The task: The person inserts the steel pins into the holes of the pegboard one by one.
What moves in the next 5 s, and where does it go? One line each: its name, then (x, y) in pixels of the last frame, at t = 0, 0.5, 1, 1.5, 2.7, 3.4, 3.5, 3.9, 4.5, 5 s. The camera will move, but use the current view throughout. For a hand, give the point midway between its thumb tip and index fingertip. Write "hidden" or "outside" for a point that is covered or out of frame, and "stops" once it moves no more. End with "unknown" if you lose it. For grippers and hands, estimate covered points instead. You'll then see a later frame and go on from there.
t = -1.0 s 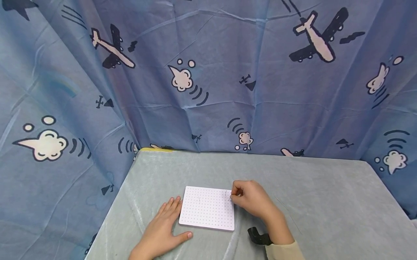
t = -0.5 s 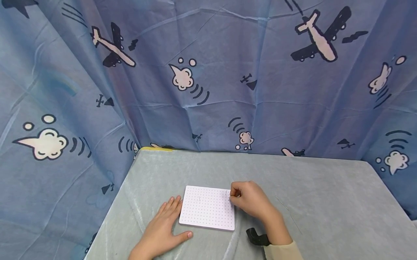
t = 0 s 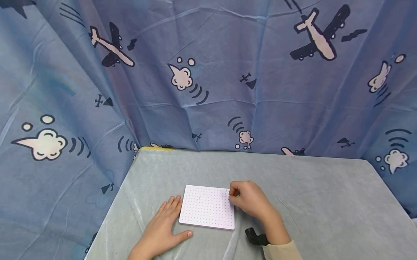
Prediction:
thin steel pin: hidden hidden hidden hidden hidden hidden (275, 203) (267, 198) (247, 197) (239, 196)
right hand: (238, 198) (239, 198) (246, 195) (262, 192) (287, 200) (290, 202) (290, 202) (282, 196) (260, 191) (249, 193)

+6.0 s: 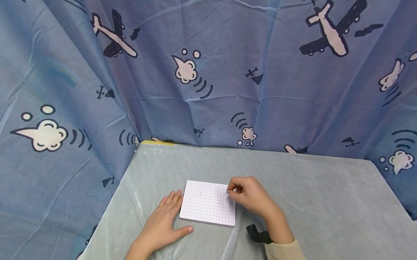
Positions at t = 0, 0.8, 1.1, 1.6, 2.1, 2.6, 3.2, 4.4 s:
thin steel pin: (227, 194) (220, 199) stops
right hand: (238, 194) (230, 198) (229, 198) (227, 199) (228, 198) (230, 195) (249, 183) (283, 207)

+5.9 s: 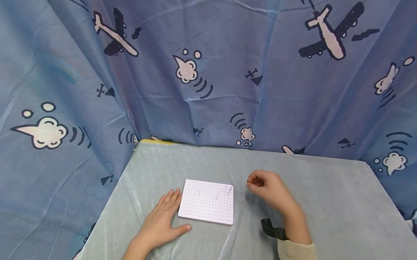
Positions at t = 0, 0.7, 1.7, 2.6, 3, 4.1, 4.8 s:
thin steel pin: (246, 187) (221, 195) stops
right hand: (253, 185) (230, 192) (227, 196) (232, 197) (248, 198) (299, 218) (298, 220)

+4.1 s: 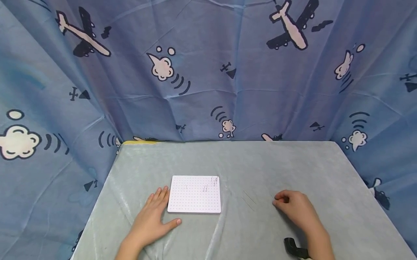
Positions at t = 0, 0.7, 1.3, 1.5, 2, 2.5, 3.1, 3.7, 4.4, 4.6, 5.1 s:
thin steel pin: (270, 198) (270, 197) (268, 196) (267, 192) (246, 186) (219, 188) (211, 190) stops
right hand: (280, 199) (279, 201) (278, 197) (275, 193) (255, 184) (227, 183) (218, 186) (216, 189) (215, 189) (216, 189) (228, 181)

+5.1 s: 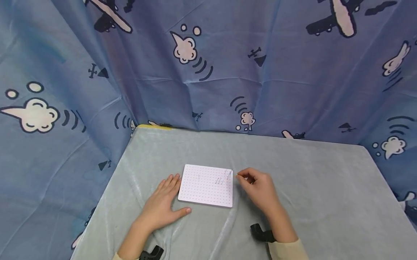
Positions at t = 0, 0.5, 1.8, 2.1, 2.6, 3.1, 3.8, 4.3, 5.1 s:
thin steel pin: hidden hidden (261, 197) (261, 198) (262, 193) (254, 188) (228, 185) (225, 186) (224, 185)
right hand: (244, 177) (268, 183) (270, 197) (272, 198) (273, 190) (263, 183) (238, 184) (235, 184) (232, 185)

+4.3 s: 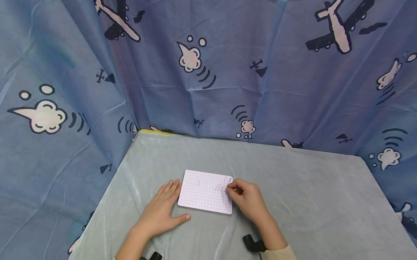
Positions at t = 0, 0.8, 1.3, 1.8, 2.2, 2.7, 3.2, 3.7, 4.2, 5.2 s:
thin steel pin: hidden hidden hidden hidden hidden (261, 210) (259, 210) (258, 211) (255, 200) (229, 190)
right hand: (235, 190) (232, 191) (233, 191) (250, 188) (263, 194) (268, 207) (268, 209) (271, 209) (264, 196) (238, 188)

